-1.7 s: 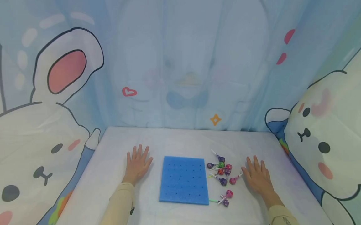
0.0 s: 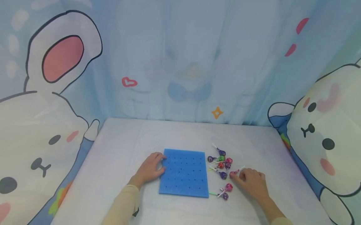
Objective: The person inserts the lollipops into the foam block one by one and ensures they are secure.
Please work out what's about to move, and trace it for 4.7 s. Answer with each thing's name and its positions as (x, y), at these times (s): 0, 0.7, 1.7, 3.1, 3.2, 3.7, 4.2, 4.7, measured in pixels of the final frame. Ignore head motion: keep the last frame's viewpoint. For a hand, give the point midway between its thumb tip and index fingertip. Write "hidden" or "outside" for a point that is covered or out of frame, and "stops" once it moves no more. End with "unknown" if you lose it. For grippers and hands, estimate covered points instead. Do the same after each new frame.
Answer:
pink lollipop with white stick: (233, 174) (238, 161) (195, 149) (187, 151) (187, 151) (188, 151) stops
right hand: (244, 176) (246, 159) (203, 147) (195, 150) (196, 149) (197, 148) (219, 151) (237, 166)

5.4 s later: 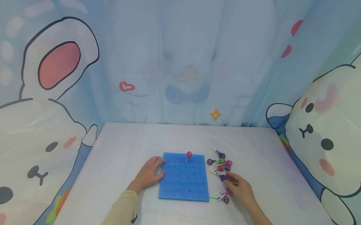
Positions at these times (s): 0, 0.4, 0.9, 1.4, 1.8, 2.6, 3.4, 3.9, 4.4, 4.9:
purple lollipop with white stick: (223, 178) (224, 178) (227, 176) (226, 161) (219, 154) (206, 149) (202, 154) (202, 156) (202, 156) (204, 154)
right hand: (234, 175) (233, 175) (236, 173) (233, 158) (226, 149) (215, 146) (211, 151) (210, 152) (210, 152) (213, 152)

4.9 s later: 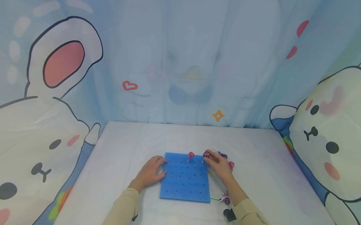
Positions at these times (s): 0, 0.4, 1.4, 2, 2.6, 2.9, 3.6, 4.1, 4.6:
pink lollipop with white stick: (231, 164) (231, 164) (231, 164) (231, 164) (237, 155) (234, 146) (198, 147) (183, 154) (179, 156)
right hand: (215, 153) (217, 152) (242, 157) (241, 160) (246, 150) (243, 142) (207, 144) (192, 150) (188, 153)

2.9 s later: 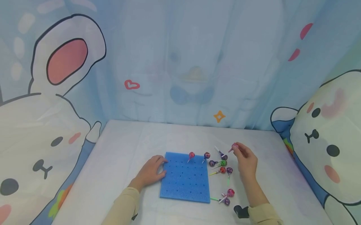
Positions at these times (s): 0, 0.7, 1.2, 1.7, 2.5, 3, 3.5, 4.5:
pink lollipop with white stick: (235, 147) (199, 147) (184, 154) (180, 155) (176, 158) stops
right hand: (243, 143) (208, 145) (193, 150) (189, 153) (185, 155) (184, 156) (185, 156) (226, 139)

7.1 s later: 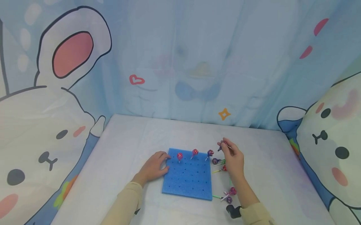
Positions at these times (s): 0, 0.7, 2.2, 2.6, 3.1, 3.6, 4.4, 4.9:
purple lollipop with white stick: (223, 146) (208, 153) (201, 157) stops
purple lollipop with green stick: (233, 169) (233, 169) (233, 169) (233, 169) (233, 169) (233, 169) (233, 169) (235, 160)
right hand: (232, 140) (216, 148) (208, 153) (209, 152) (225, 145) (244, 151) (241, 165) (242, 156)

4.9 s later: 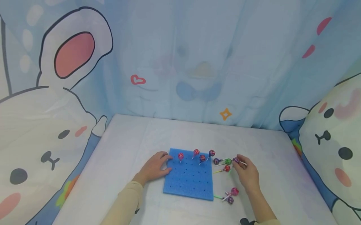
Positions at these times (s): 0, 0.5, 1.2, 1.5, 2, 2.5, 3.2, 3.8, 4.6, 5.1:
purple lollipop with green stick: (237, 160) (228, 155) (201, 157) (194, 159) (191, 161) stops
right hand: (244, 156) (234, 152) (208, 155) (202, 158) (199, 159) (197, 161) (196, 160) (197, 159) (231, 144) (238, 151)

